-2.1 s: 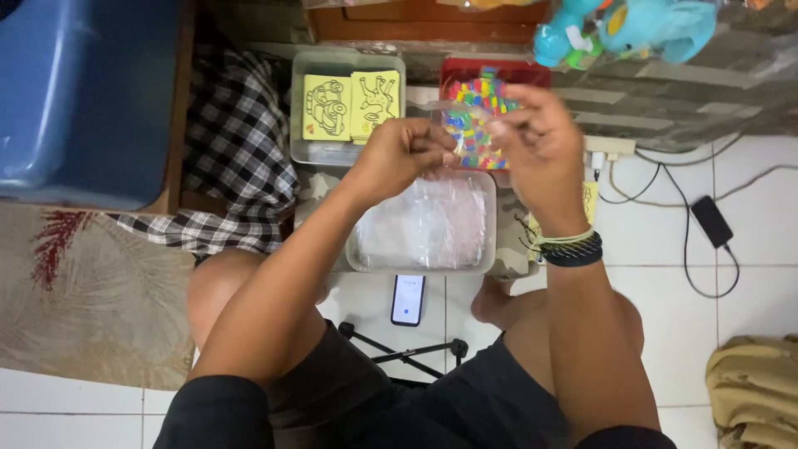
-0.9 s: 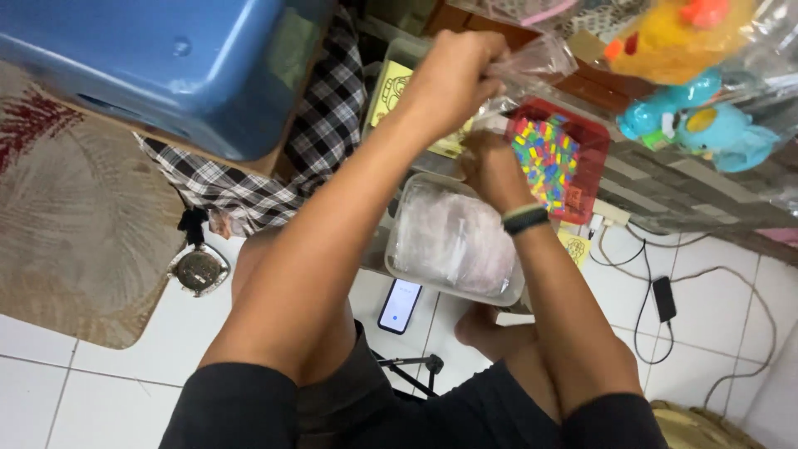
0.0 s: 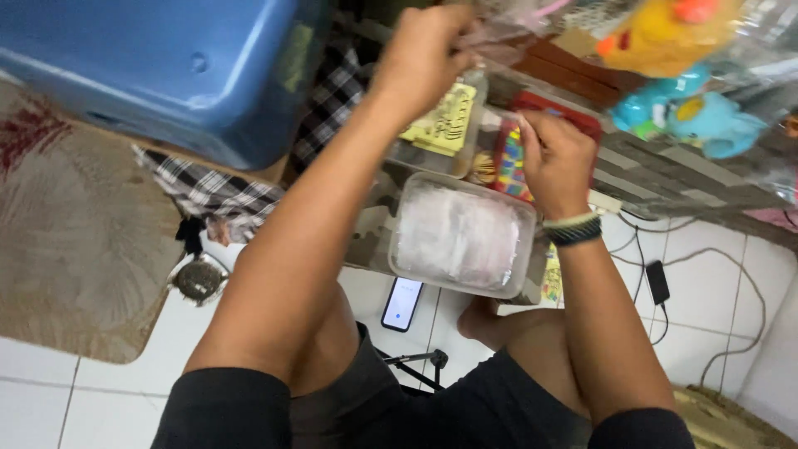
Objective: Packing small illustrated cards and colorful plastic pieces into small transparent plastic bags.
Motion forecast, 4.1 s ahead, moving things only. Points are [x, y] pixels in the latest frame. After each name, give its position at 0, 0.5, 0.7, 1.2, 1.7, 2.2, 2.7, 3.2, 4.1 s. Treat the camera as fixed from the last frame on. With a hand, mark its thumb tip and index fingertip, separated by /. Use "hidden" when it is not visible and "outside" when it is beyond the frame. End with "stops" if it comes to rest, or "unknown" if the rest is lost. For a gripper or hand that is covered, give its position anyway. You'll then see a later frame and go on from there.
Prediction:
small transparent plastic bag: [496, 35] [544, 63] [597, 114] [597, 112] [573, 173] [571, 175] [565, 184] [585, 167] [572, 187]
yellow deer card: [501, 120] [592, 149] [607, 165] [629, 158] [734, 140] [677, 140] [657, 150] [629, 164] [572, 201]
left hand: [467, 66]/[471, 37] [502, 108]/[528, 92] [579, 144]/[577, 151] [579, 155]/[567, 153] [568, 169]/[586, 78] [569, 173]/[585, 143] [561, 165]/[570, 147] [565, 170]/[570, 156] [573, 167]/[577, 150]
right hand: [523, 127]/[521, 117] [625, 170]/[630, 155] [643, 165]/[648, 148] [645, 162]/[656, 154] [746, 158]/[745, 164] [695, 153]/[695, 156] [684, 156]/[685, 146] [666, 160]/[682, 145] [596, 184]/[602, 173]

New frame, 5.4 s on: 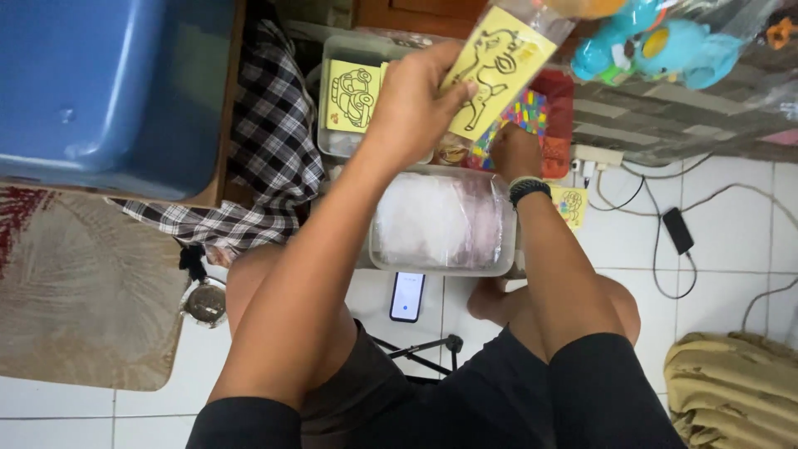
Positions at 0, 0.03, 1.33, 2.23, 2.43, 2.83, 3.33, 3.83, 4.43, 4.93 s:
small transparent plastic bag: [501, 60] [501, 60] [525, 104] [536, 126] [531, 127] [530, 126] [534, 115] [484, 44] [490, 22] [479, 16]
yellow deer card: [495, 72] [494, 73] [515, 115] [511, 135] [507, 135] [507, 132] [507, 122] [476, 61] [482, 48] [472, 40]
bunch of colorful plastic pieces: hidden hidden [639, 73] [583, 118] [580, 121] [571, 126] [520, 137] [490, 73] [486, 67] [479, 54]
left hand: [465, 89]/[474, 60] [464, 90]/[473, 61] [489, 123]/[494, 108] [489, 140]/[494, 132] [490, 142]/[497, 132] [494, 138]/[504, 124] [488, 128]/[496, 117] [459, 73]/[462, 52] [462, 65]/[465, 36] [447, 55]/[450, 22]
right hand: [500, 143]/[499, 141] [502, 140]/[498, 144] [661, 87]/[683, 77] [584, 118]/[588, 94] [573, 122]/[572, 108] [568, 119]/[574, 112] [592, 107]/[602, 92] [484, 158]/[485, 154] [449, 160]/[437, 150] [456, 156]/[446, 158]

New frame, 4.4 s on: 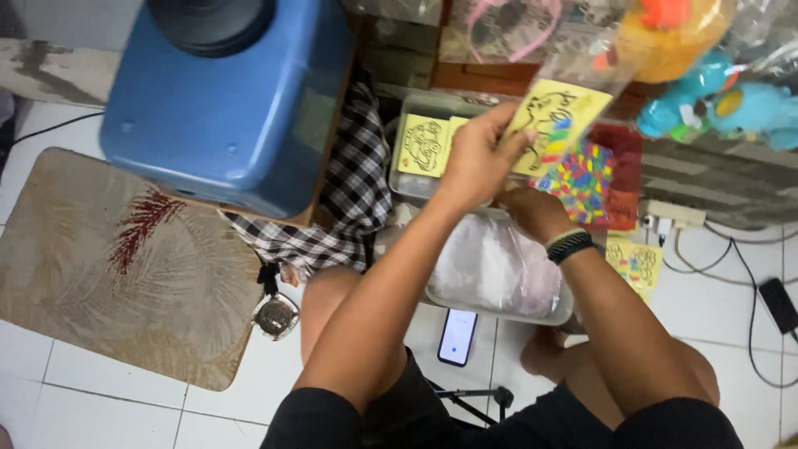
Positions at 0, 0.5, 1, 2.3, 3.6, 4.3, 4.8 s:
small transparent plastic bag: [561, 106] [552, 102] [548, 115] [586, 168] [589, 170] [601, 183] [569, 184]
yellow deer card: [552, 126] [544, 120] [537, 134] [574, 178] [564, 186] [596, 200] [560, 200]
bunch of colorful plastic pieces: [556, 141] [551, 131] [546, 143] [579, 183] [571, 188] [592, 216] [545, 218]
left hand: [534, 139]/[538, 116] [522, 131]/[526, 106] [522, 142]/[527, 124] [545, 182]/[560, 173] [554, 188]/[556, 175] [570, 188]/[570, 165] [557, 161]/[564, 155]
right hand: [511, 214]/[500, 204] [519, 211]/[509, 212] [517, 200]/[515, 198] [665, 164]/[676, 155] [632, 171]/[630, 152] [637, 163]/[623, 177] [597, 180]/[595, 175]

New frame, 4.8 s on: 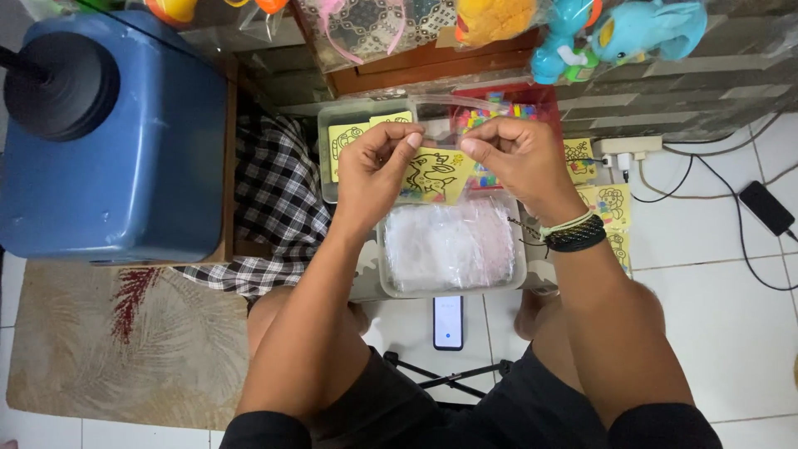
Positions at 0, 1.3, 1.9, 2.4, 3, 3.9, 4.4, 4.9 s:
small transparent plastic bag: [439, 157] [431, 150] [437, 147] [431, 152] [429, 153] [454, 167] [577, 147] [662, 170]
yellow deer card: [435, 175] [431, 170] [434, 167] [430, 166] [431, 157] [451, 167] [572, 147] [660, 172]
bunch of colorful plastic pieces: [426, 196] [424, 198] [425, 195] [423, 188] [432, 191] [446, 196] [563, 177] [650, 197]
left hand: [419, 139]/[425, 130] [424, 151]/[429, 124] [424, 151]/[429, 124] [422, 154]/[429, 131] [423, 154]/[424, 144] [429, 150]/[422, 155] [415, 154]/[414, 148] [384, 165]/[384, 157]
right hand: [462, 146]/[462, 141] [454, 148]/[453, 126] [458, 143]/[462, 122] [458, 150]/[460, 127] [455, 152]/[465, 145] [484, 150]/[490, 143] [611, 131]/[616, 129] [704, 176]/[701, 176]

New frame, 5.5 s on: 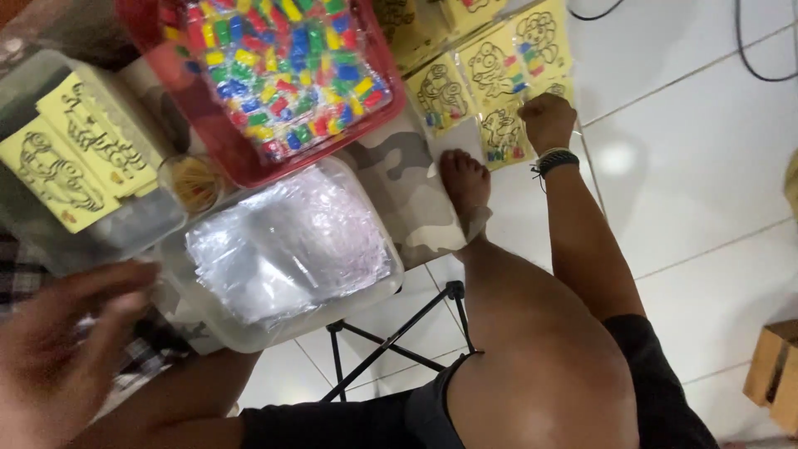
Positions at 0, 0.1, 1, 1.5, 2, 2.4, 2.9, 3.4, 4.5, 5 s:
small transparent plastic bag: [551, 97] [551, 100] [532, 194] [532, 194] [532, 194] [532, 194] hidden hidden hidden hidden
yellow deer card: [551, 97] [551, 100] [539, 138] [526, 183] [526, 183] [526, 183] hidden hidden hidden hidden
small transparent plastic bag: hidden hidden [299, 207] [293, 218] [204, 286] [165, 281] [100, 256] outside outside outside
left hand: [135, 306]/[140, 280] [180, 303]/[184, 272] [299, 237]/[277, 207] [270, 246]/[261, 218] [163, 294]/[157, 272] [130, 280]/[122, 251] [110, 289]/[90, 269] outside outside outside
right hand: [525, 112]/[526, 113] [524, 106]/[533, 108] [294, 298]/[267, 273] [275, 244]/[263, 200] [197, 266]/[168, 256] [47, 245]/[6, 237] [114, 340]/[62, 276] [145, 165]/[133, 153] [131, 115]/[98, 86] [75, 161]/[68, 141]

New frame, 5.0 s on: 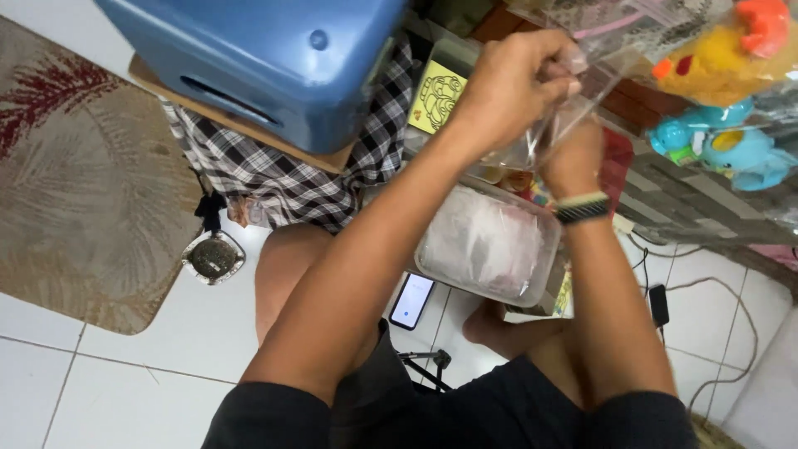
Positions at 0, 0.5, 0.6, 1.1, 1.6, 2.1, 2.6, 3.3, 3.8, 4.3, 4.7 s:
small transparent plastic bag: [580, 94] [604, 124] [613, 137] [621, 200] [610, 194] [606, 203] [601, 199] [602, 193] [598, 188] [612, 135] [613, 131]
yellow tank card: hidden [675, 160] [729, 162] [747, 143] [690, 150] [678, 159] [672, 166] [592, 202] [588, 198] [591, 157] [594, 153]
left hand: [568, 90]/[579, 64] [585, 137]/[596, 115] [601, 148]/[603, 135] [616, 192]/[622, 185] [605, 198]/[620, 193] [603, 194]/[605, 194] [599, 192]/[615, 185] [607, 187]/[620, 176] [611, 192]/[630, 168] [589, 154]/[602, 141] [588, 149]/[599, 139]
right hand: [542, 125]/[546, 118] [705, 190]/[716, 184] [749, 195]/[763, 193] [766, 182]/[775, 178] [728, 179]/[737, 169] [723, 177]/[731, 167] [713, 179]/[737, 160] [634, 197]/[642, 186] [632, 184]/[635, 181] [640, 170]/[641, 163] [573, 193]/[569, 193]

